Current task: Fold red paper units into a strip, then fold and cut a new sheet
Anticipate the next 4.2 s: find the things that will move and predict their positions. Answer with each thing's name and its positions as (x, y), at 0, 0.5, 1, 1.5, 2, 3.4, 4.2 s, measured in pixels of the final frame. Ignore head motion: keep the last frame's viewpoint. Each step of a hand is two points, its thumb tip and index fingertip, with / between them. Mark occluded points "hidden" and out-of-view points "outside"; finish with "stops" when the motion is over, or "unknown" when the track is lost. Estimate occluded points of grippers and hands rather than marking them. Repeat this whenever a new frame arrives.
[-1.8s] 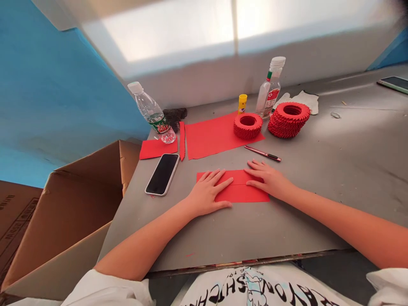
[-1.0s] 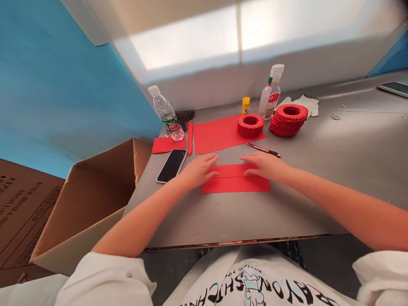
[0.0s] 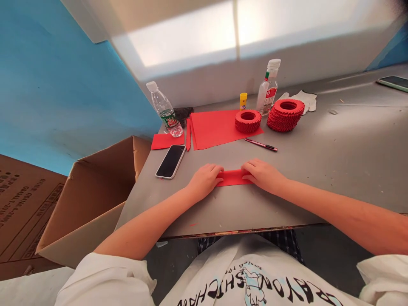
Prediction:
folded red paper strip: (233, 178) (234, 177) (234, 177) (235, 177) (236, 176) (238, 169) (243, 167)
left hand: (223, 177)/(223, 172) (228, 196)/(229, 181) (235, 212)/(235, 179) (232, 211)/(239, 182) (234, 206)/(240, 179) (235, 207)/(242, 173) (241, 196)/(250, 173)
right hand: (244, 174)/(242, 173) (244, 177)/(243, 171) (243, 174)/(247, 174) (244, 171)/(245, 172) (244, 170)/(245, 171) (251, 195)/(241, 175) (261, 172)/(253, 162)

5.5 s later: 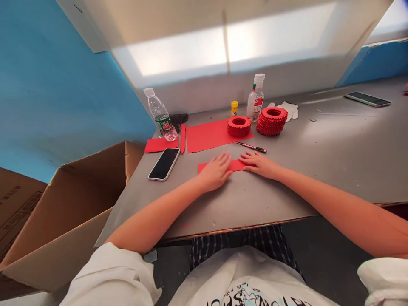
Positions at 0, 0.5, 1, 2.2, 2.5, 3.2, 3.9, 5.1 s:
left hand: (231, 171)/(230, 158) (235, 169)/(234, 159) (235, 179)/(233, 161) (206, 183)/(206, 167) (219, 173)/(213, 166) (225, 172)/(226, 162) (230, 172)/(230, 158) (230, 176)/(234, 170)
right hand: (243, 168)/(237, 160) (256, 161)/(249, 156) (236, 167)/(229, 162) (252, 166)/(245, 161) unknown

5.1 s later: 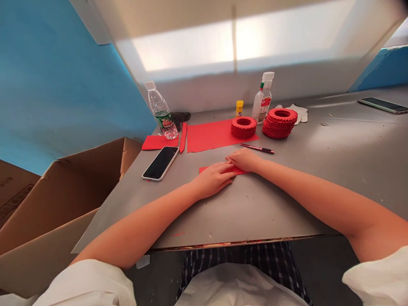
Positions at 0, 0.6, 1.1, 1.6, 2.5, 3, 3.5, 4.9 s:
folded red paper strip: (231, 170) (232, 170) (230, 169) (230, 170) (229, 170) (231, 169) (228, 170) (220, 167)
pink utility knife: (257, 148) (257, 148) (257, 148) (257, 148) (257, 148) (257, 148) (257, 148) (265, 150)
left hand: (231, 180)/(237, 173) (234, 197)/(239, 174) (234, 197)/(240, 174) (220, 198)/(229, 175) (227, 172)/(227, 171) (226, 174)/(225, 167) (202, 179)/(203, 173) (217, 168)/(219, 160)
right hand: (228, 160)/(233, 163) (229, 156)/(232, 157) (224, 157)/(221, 156) (236, 160)/(230, 152) (231, 174)/(223, 168) (242, 173)/(236, 163) (255, 170)/(249, 161) (270, 163)/(265, 160)

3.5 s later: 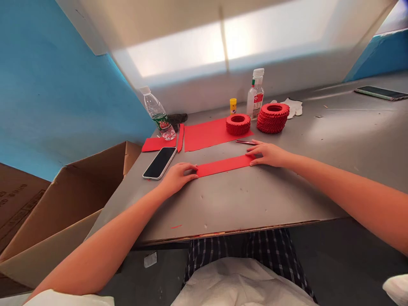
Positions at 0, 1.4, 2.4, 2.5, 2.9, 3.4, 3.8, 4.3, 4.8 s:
folded red paper strip: (223, 166) (214, 163) (218, 169) stops
pink utility knife: (251, 143) (256, 144) (252, 158) (254, 156) (258, 152) (256, 152) (251, 164) (256, 191) (261, 191)
left hand: (199, 176)/(199, 170) (212, 165)/(214, 156) (217, 173)/(221, 172) (217, 173)/(221, 172) (218, 176)/(222, 174) (218, 188)/(233, 182) (226, 197)/(233, 187) (227, 193)/(233, 180) (226, 188)/(233, 183)
right hand: (249, 164)/(244, 156) (261, 157)/(257, 154) (259, 171)/(259, 179) (260, 171)/(263, 180) (262, 166)/(266, 175) (260, 163)/(260, 171) (259, 170)/(262, 182) (272, 194)/(260, 188) (274, 196)/(275, 194)

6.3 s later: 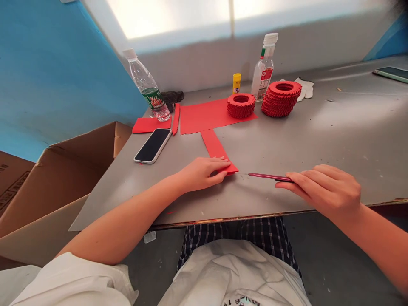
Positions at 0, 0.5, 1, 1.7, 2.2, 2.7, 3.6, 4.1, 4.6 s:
pink utility knife: (275, 178) (267, 179) (266, 182) (266, 185) (266, 184) (263, 180) (255, 170) (250, 163) (247, 161)
left hand: (225, 174)/(232, 170) (228, 178)/(232, 170) (230, 181)/(232, 167) (232, 194)/(236, 170) (229, 205)/(238, 174) unknown
right hand: (283, 184)/(289, 182) (282, 183)/(279, 177) (292, 189)/(274, 183) (290, 192)/(265, 185) (290, 190)/(266, 183) (285, 186)/(262, 178) (272, 173)/(253, 167) (266, 165)/(248, 161) (264, 161)/(246, 160)

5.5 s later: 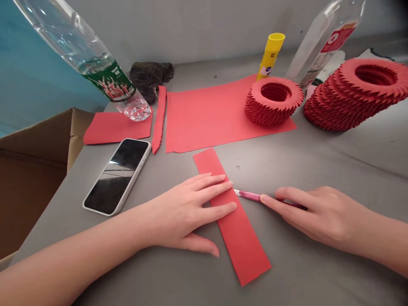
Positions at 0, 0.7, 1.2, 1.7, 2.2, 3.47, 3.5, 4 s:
folded red paper strip: (229, 212) (236, 241) (236, 241) (237, 240) (235, 237) (236, 238) (236, 239) (214, 188)
pink utility knife: (266, 200) (281, 229) (267, 209) (261, 203) (260, 198) (242, 174) (240, 171) (322, 186)
left hand: (217, 260)/(237, 207) (216, 286)/(242, 222) (215, 281)/(242, 223) (212, 261)/(232, 199) (208, 263)/(231, 202) (212, 257)/(232, 202) (211, 256)/(232, 202) (222, 217)/(196, 208)
right hand: (290, 209)/(263, 196) (316, 242)/(276, 225) (295, 220)/(262, 206) (288, 212)/(260, 200) (287, 206)/(257, 195) (265, 178)/(242, 171) (263, 176)/(240, 168) (351, 212)/(328, 195)

